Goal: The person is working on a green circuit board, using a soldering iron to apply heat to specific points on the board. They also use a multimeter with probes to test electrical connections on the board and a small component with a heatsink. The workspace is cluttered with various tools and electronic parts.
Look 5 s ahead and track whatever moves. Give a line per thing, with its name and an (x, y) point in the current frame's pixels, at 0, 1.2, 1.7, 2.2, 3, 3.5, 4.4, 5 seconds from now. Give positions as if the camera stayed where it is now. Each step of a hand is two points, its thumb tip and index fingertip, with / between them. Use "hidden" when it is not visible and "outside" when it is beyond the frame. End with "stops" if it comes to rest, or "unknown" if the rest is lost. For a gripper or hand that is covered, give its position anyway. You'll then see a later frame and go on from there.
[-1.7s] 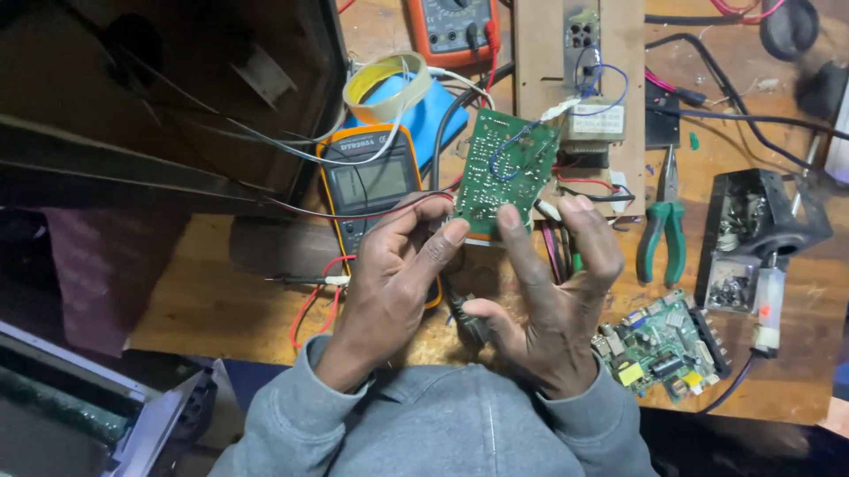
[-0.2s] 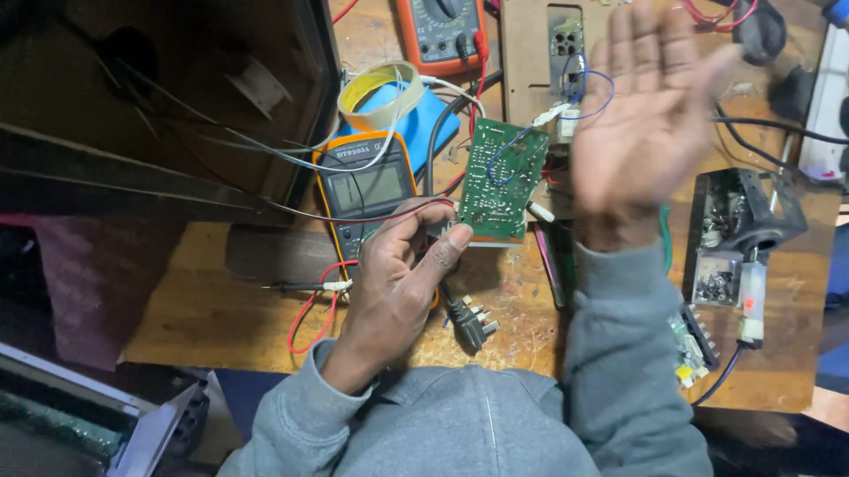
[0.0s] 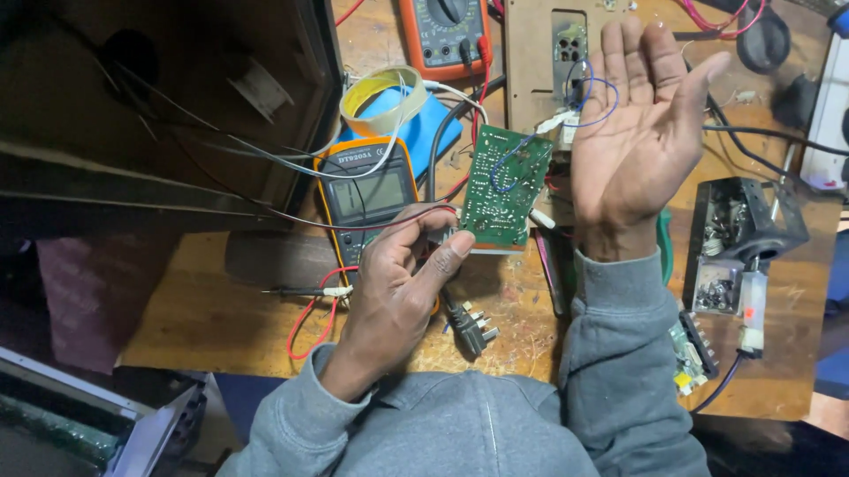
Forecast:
circuit board with heatsink: (503, 189) (500, 184) (501, 183) (501, 184) (487, 196) (463, 205) (481, 194) (502, 195)
red and black wire with white connector: (305, 221) (305, 221) (305, 221) (305, 221) (305, 221) (303, 208) (306, 217) (327, 205)
left hand: (464, 239)/(460, 230) (460, 234)/(458, 223) (461, 231)/(460, 221) (461, 232)/(460, 222) (452, 244)/(469, 225) (451, 229)/(452, 225) (458, 221)/(464, 212) (479, 220)/(482, 211)
right hand: (717, 76)/(654, 31) (657, 383)/(640, 349) (478, 306)/(511, 214) (488, 283)/(526, 209) (484, 249)/(505, 190) (489, 243)/(491, 183) (554, 224)/(516, 197) (578, 218)/(543, 199)

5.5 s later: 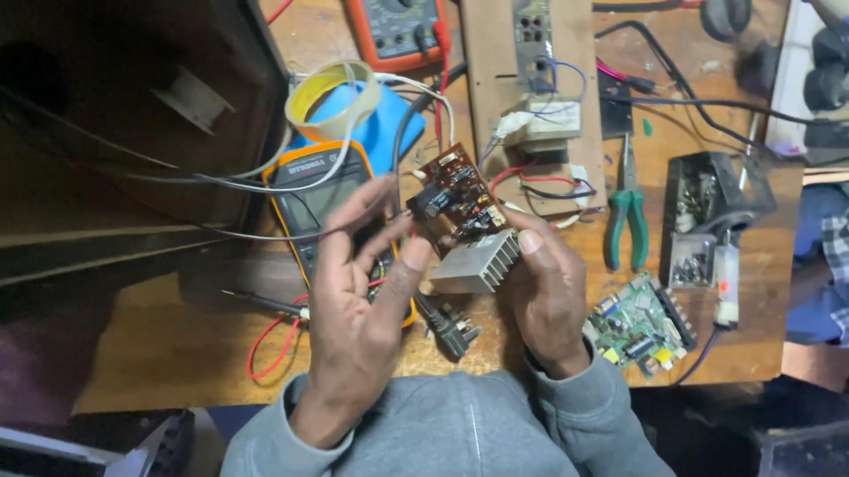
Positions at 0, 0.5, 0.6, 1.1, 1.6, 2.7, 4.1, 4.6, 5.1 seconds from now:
circuit board with heatsink: (463, 219) (483, 226) (486, 235) (482, 223) stops
green-handled screwdriver: (550, 263) (550, 263) (550, 263) (569, 267) (665, 260) (604, 272) (597, 284) (589, 284) (589, 287)
red and black wire with white connector: (245, 236) (249, 197) stops
left hand: (418, 250)/(381, 187) (481, 255)/(464, 219) (489, 253)/(475, 218) (492, 234)/(485, 225) (511, 241)/(503, 228) (503, 230)/(503, 217) (508, 234)/(510, 218) (507, 235)/(510, 225) (509, 235)/(507, 216)
right hand: (528, 239)/(498, 212) (608, 248)/(595, 238) (584, 278)/(586, 264) (566, 274)/(575, 252) (622, 298)/(659, 230) (546, 235)/(579, 249) (547, 243)/(577, 261) (544, 250)/(575, 262) (543, 258)/(571, 267)

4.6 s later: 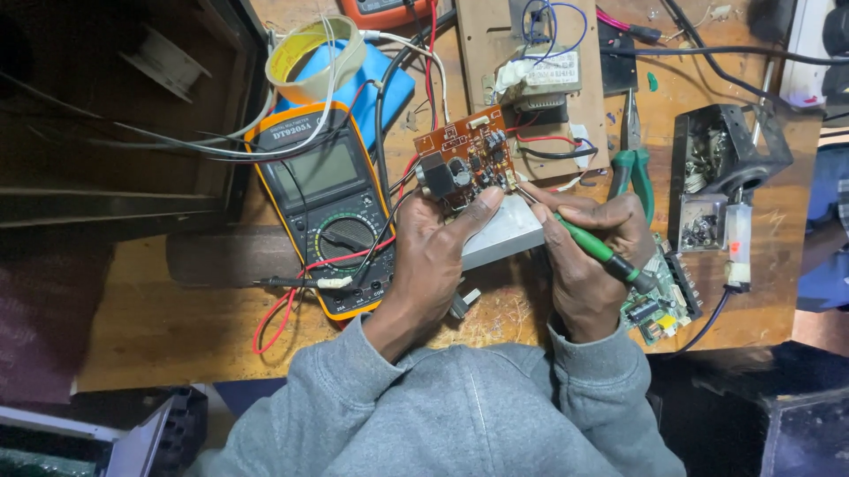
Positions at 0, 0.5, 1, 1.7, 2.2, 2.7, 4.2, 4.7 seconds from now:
green-handled screwdriver: (588, 241) (587, 244) (596, 242) (576, 244) (561, 247) (600, 231) (587, 229) (583, 228)
right hand: (540, 208)/(573, 219) (539, 216)/(568, 224) (541, 202)/(570, 212) (524, 207)/(559, 212) (511, 211)/(544, 216) (556, 193)/(576, 203) (534, 196)/(563, 201) (537, 194)/(552, 197)

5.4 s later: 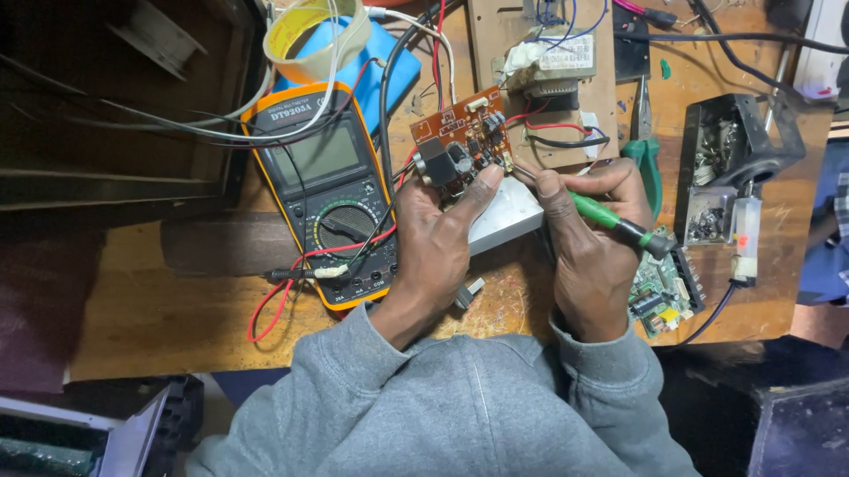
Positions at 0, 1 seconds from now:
green-handled screwdriver: (594, 211) (575, 226)
right hand: (546, 173)/(567, 187) (529, 178)/(551, 191)

